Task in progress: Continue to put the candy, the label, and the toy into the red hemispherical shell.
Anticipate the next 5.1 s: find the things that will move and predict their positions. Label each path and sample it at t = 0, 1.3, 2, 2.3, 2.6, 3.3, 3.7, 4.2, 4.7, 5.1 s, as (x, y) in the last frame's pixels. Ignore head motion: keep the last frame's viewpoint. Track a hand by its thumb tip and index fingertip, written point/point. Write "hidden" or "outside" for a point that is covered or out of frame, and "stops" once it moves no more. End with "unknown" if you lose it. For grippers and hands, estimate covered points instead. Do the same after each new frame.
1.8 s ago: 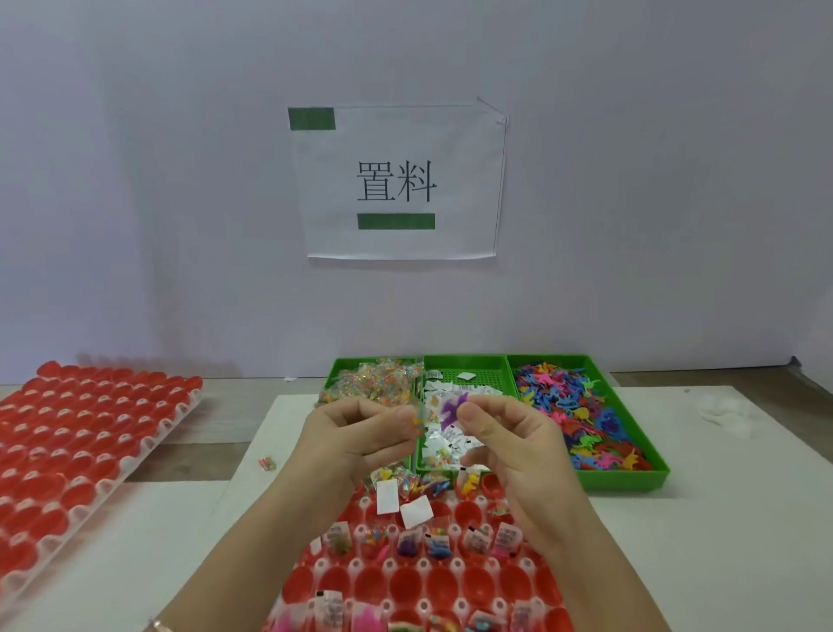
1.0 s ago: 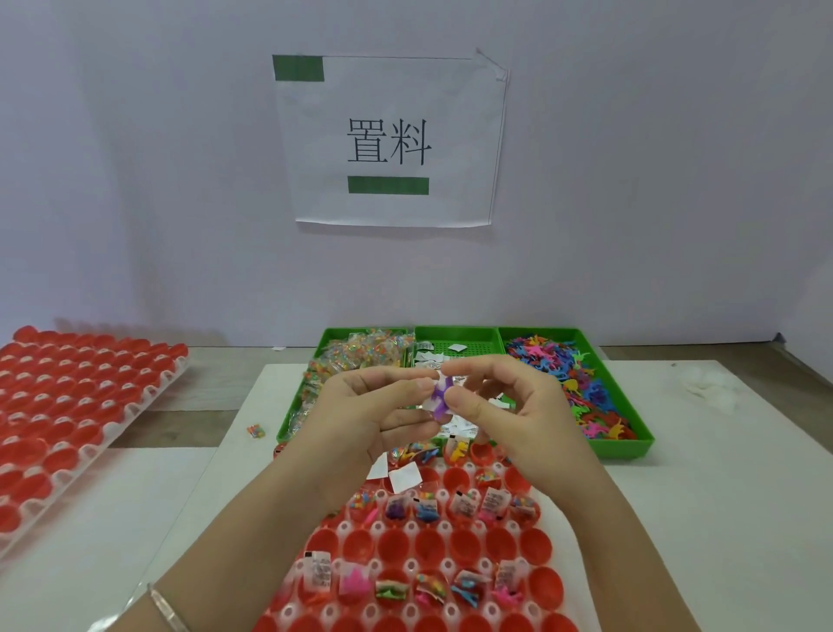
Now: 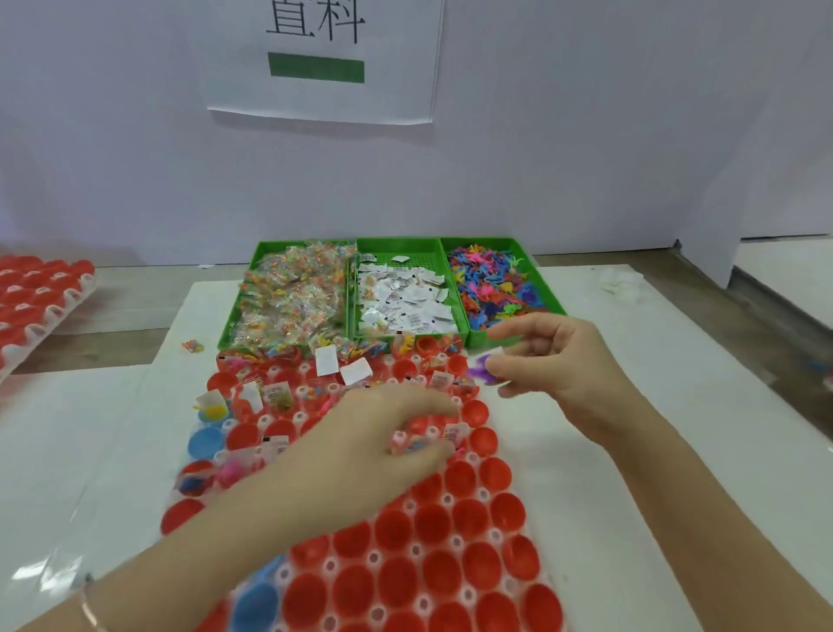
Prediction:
purple toy with label and candy packet: (485, 369) (479, 433) (472, 437) (480, 439) stops
dark blue toy with label and candy packet: hidden hidden hidden hidden hidden (507, 271) (439, 290) (434, 285) (456, 272) (369, 318)
left hand: (452, 436)/(470, 396) (533, 567)/(520, 450) (535, 549)/(532, 452) (498, 463)/(502, 452) (423, 289)/(438, 288) (417, 291)/(407, 291) (429, 287)/(442, 287) (398, 279)/(409, 261) (307, 293)/(299, 295) (339, 336)/(326, 332)
right hand: (482, 368)/(488, 339) (477, 432)/(458, 400) (483, 435)/(472, 421) (509, 347)/(504, 333) (493, 300)/(488, 288) (500, 277)/(501, 268) (439, 297)/(447, 271) (436, 289)/(435, 288) (459, 280)/(456, 276) (374, 330)/(374, 305)

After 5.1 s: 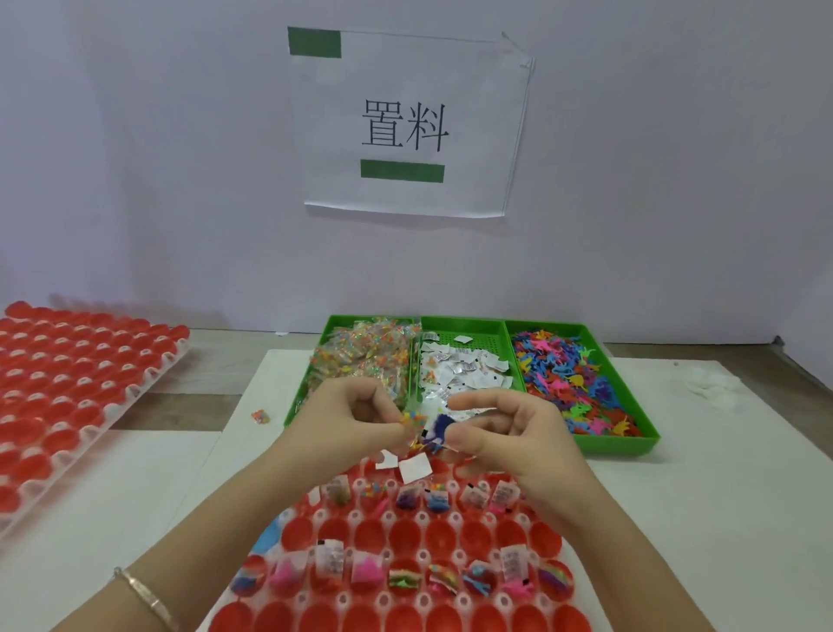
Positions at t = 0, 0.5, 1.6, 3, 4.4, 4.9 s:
dark blue toy with label and candy packet: (439, 422) (391, 447) outside outside hidden hidden
left hand: (405, 435)/(394, 431) (387, 465)/(384, 437) outside outside (379, 388)/(378, 390) (389, 359)/(385, 355)
right hand: (446, 441)/(445, 408) (401, 450)/(402, 433) outside outside (556, 371)/(553, 367) (471, 356)/(472, 352)

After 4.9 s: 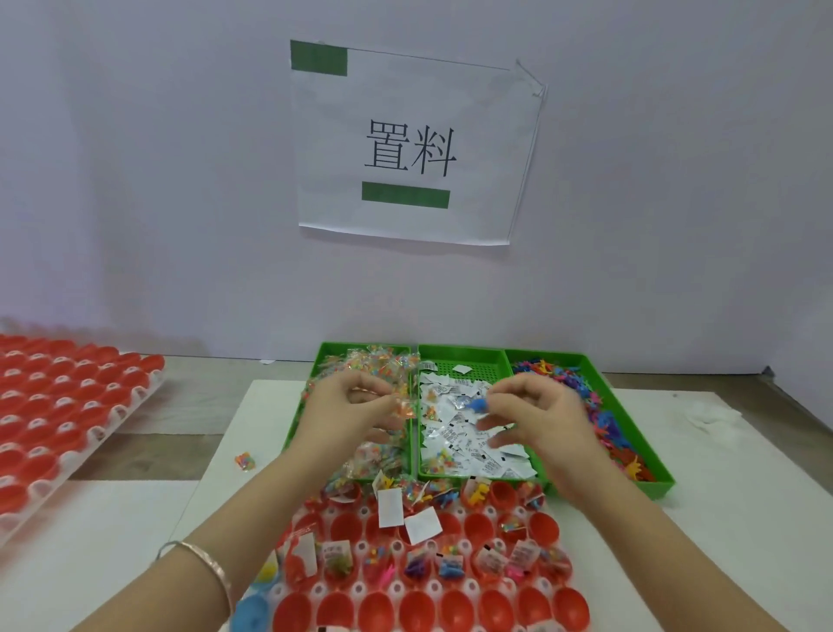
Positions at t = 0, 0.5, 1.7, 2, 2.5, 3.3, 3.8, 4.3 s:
light blue toy with label and candy packet: (478, 405) (441, 424) (369, 443) (361, 463) (359, 519) (389, 515) (379, 517) (383, 527)
left hand: (392, 401)/(387, 396) (440, 410)/(441, 405) (364, 452)/(361, 425) (365, 470)/(368, 437) (368, 537)/(358, 473) (369, 533)/(370, 492) (366, 523)/(368, 474) (374, 519)/(380, 483)
right hand: (484, 401)/(485, 396) (447, 418)/(449, 417) (485, 392)/(487, 381) (467, 379)/(458, 367) (382, 463)/(392, 450) (402, 477)/(404, 458) (400, 482)/(381, 484) (395, 503)/(377, 502)

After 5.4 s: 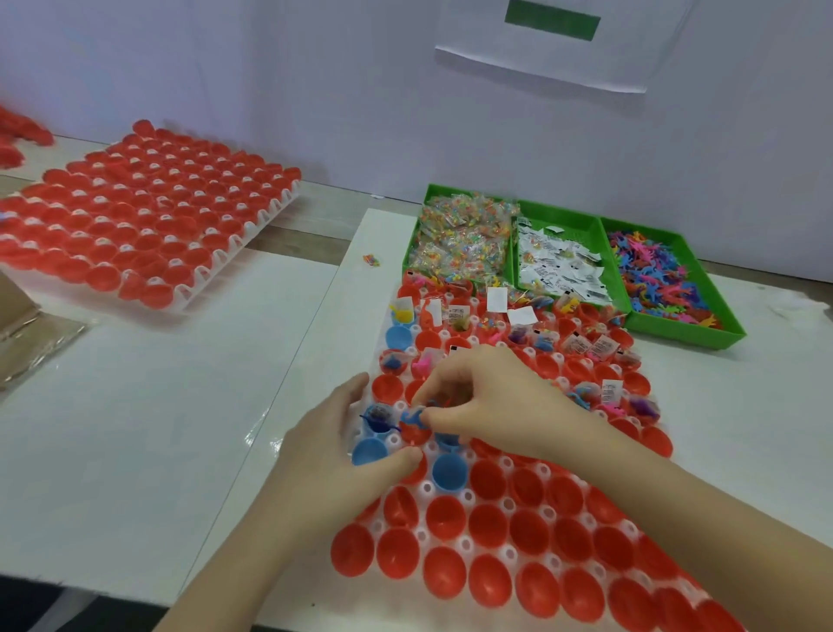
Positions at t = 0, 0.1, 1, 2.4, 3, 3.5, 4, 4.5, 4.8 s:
purple toy with label and candy packet: hidden hidden hidden hidden (645, 227) (646, 235) (676, 235) (663, 229) (579, 228)
left hand: (423, 457)/(371, 362) (422, 456)/(375, 361) (418, 451)/(373, 358) (567, 284)/(561, 281) (608, 245)/(605, 231) (631, 248)/(643, 251) (517, 216)/(496, 214) (485, 212)/(478, 219) (540, 256)/(533, 245)
right hand: (418, 409)/(415, 413) (418, 411)/(414, 415) (430, 418)/(426, 373) (644, 273)/(655, 280) (659, 216)/(644, 227) (650, 227)/(630, 230) (681, 247)/(660, 247) (660, 246)/(646, 244) (590, 231)/(578, 227)

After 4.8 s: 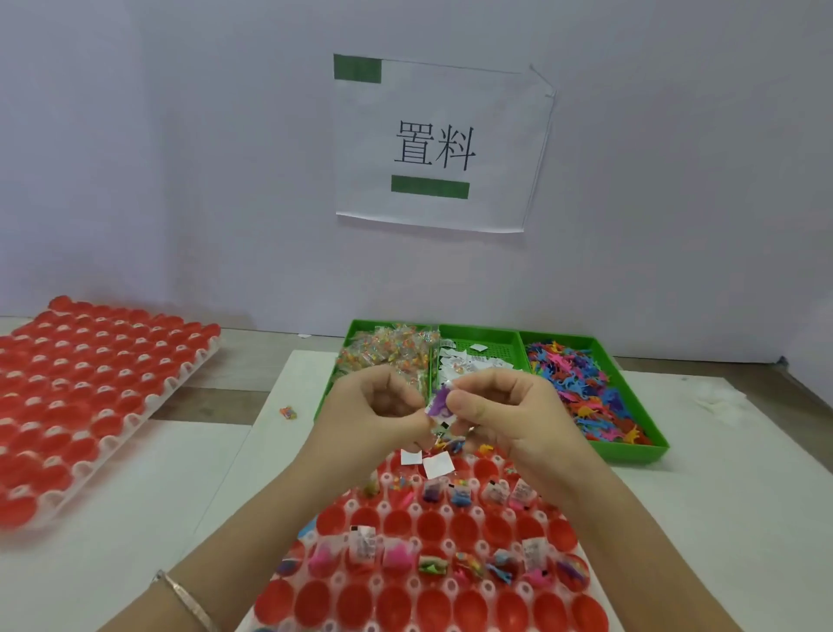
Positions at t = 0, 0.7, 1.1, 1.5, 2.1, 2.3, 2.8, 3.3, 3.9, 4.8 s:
purple toy with label and candy packet: (440, 403) (400, 419) (384, 482) (363, 630) outside stops
left hand: (427, 416)/(417, 406) (394, 425)/(397, 414) (373, 489)/(372, 469) outside/(251, 542) outside/(262, 535) outside/(264, 534) unknown
right hand: (450, 406)/(446, 396) (407, 420)/(407, 410) (383, 496)/(379, 471) (365, 627)/(357, 616) outside outside outside/(327, 600) (546, 446)/(544, 427) (567, 420)/(568, 405) (579, 393)/(583, 391)

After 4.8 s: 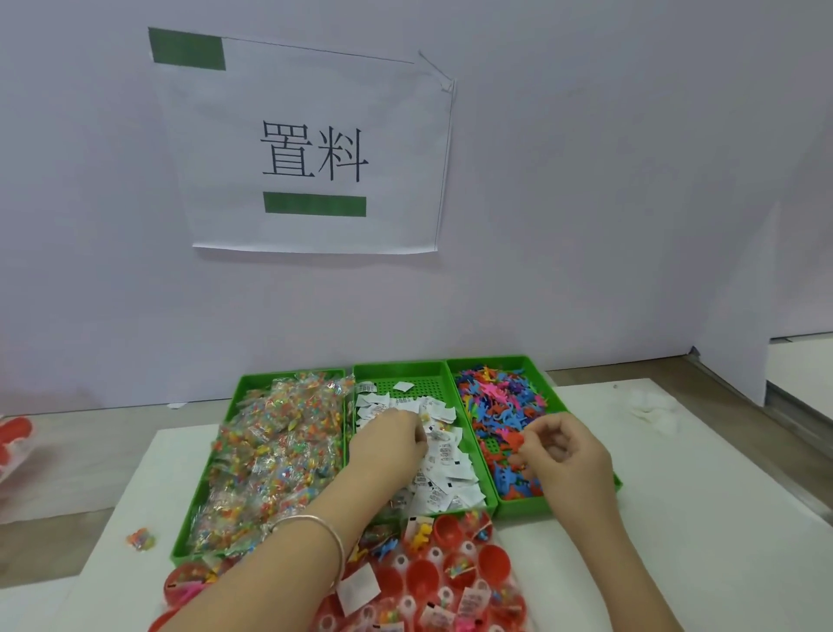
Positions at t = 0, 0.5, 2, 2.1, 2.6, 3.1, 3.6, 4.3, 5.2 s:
red toy with label and candy packet: (514, 440) (541, 412) (489, 462) (492, 458) (445, 527) (322, 624) outside outside outside
left hand: (423, 434)/(423, 438) (428, 430)/(427, 435) (290, 482)/(282, 464) (293, 486)/(284, 479) (265, 469)/(247, 457) outside/(336, 619) outside outside outside
right hand: (520, 441)/(525, 441) (550, 412)/(551, 415) (500, 481)/(479, 462) (504, 478)/(483, 458) (453, 550)/(433, 528) (325, 631)/(315, 608) outside outside outside

